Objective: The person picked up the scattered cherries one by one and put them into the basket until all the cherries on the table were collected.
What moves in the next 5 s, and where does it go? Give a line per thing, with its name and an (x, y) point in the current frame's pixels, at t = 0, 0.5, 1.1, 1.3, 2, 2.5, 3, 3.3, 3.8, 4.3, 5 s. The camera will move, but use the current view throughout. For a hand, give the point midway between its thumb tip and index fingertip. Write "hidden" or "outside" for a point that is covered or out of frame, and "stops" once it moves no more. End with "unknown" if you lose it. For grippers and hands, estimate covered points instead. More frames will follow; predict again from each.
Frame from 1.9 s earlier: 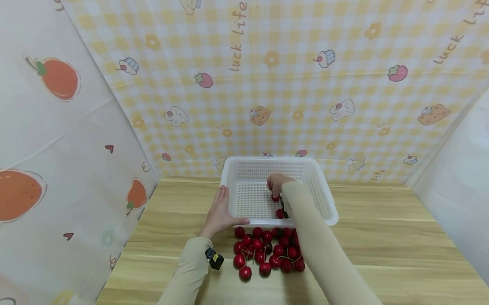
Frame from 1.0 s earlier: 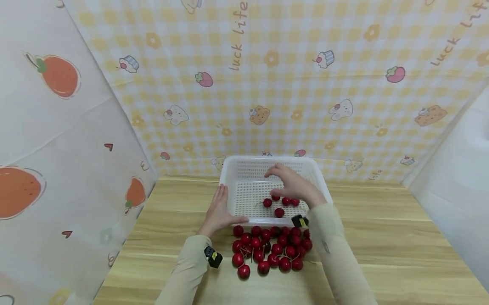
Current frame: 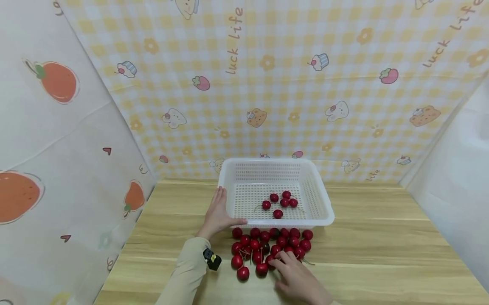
red cherry: (282, 265) (280, 265) (281, 263) (283, 260) (289, 175) (295, 182) (296, 195) (298, 199) stops
right hand: (269, 278) (276, 270) (277, 267) (278, 265) (286, 180) (293, 184) (293, 194) (293, 193) (281, 174) (273, 248) (281, 267)

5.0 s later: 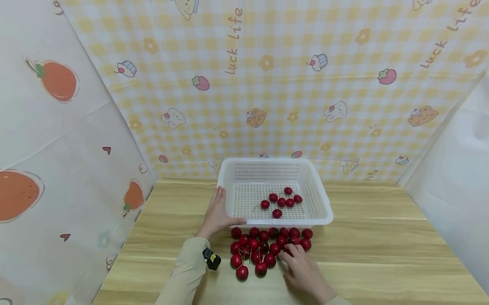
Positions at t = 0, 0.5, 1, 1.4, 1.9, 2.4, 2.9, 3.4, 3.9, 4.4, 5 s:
red cherry: (288, 252) (287, 253) (287, 252) (283, 249) (282, 178) (274, 178) (274, 193) (272, 205) stops
right hand: (280, 266) (280, 261) (283, 255) (277, 252) (278, 182) (270, 179) (272, 193) (266, 191) (255, 214) (256, 272) (261, 270)

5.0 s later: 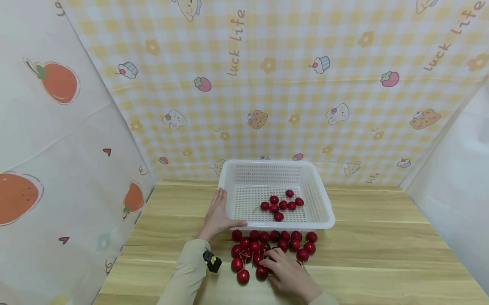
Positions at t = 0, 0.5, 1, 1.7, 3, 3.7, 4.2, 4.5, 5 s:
red cherry: hidden (270, 267) (270, 268) (272, 256) (288, 190) (282, 197) stops
right hand: (262, 273) (262, 276) (264, 275) (268, 260) (283, 194) (273, 181) (283, 217) (286, 255) (286, 260)

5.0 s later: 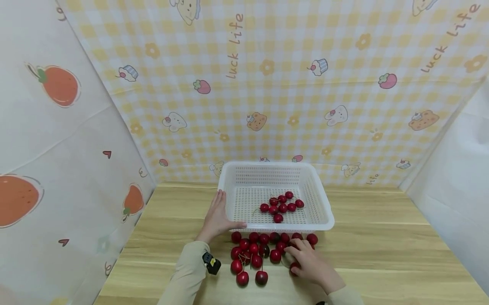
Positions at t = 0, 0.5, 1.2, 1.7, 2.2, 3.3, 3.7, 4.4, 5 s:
red cherry: (295, 268) (294, 267) (295, 264) (295, 232) (268, 180) (267, 197) (262, 204) stops
right hand: (285, 261) (285, 269) (289, 269) (286, 237) (264, 184) (266, 204) (263, 197) (286, 227) (297, 265)

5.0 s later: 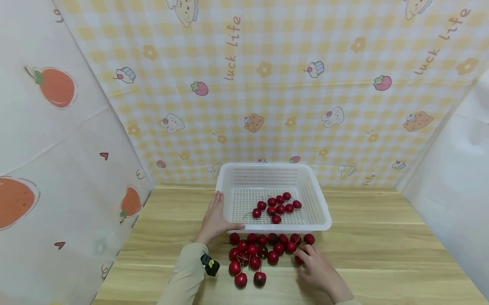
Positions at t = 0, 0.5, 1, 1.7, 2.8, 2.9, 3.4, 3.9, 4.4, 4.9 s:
red cherry: (300, 258) (302, 258) (300, 261) (299, 249) (292, 193) (293, 194) (292, 198) (286, 202) stops
right hand: (295, 265) (298, 263) (296, 265) (293, 251) (290, 197) (290, 199) (290, 198) (284, 186) (276, 227) (256, 284)

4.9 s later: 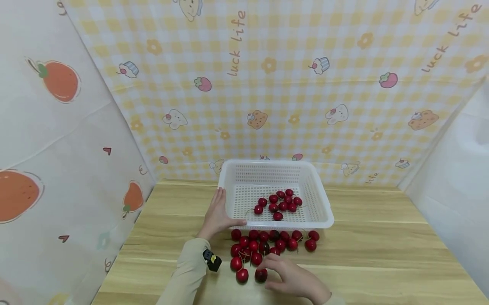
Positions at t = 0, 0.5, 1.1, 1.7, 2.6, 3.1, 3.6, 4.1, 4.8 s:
red cherry: (261, 274) (260, 276) (262, 278) (266, 244) (275, 194) (275, 201) stops
right hand: (258, 281) (256, 285) (255, 287) (262, 246) (270, 195) (270, 197) (255, 181) (236, 262) (241, 293)

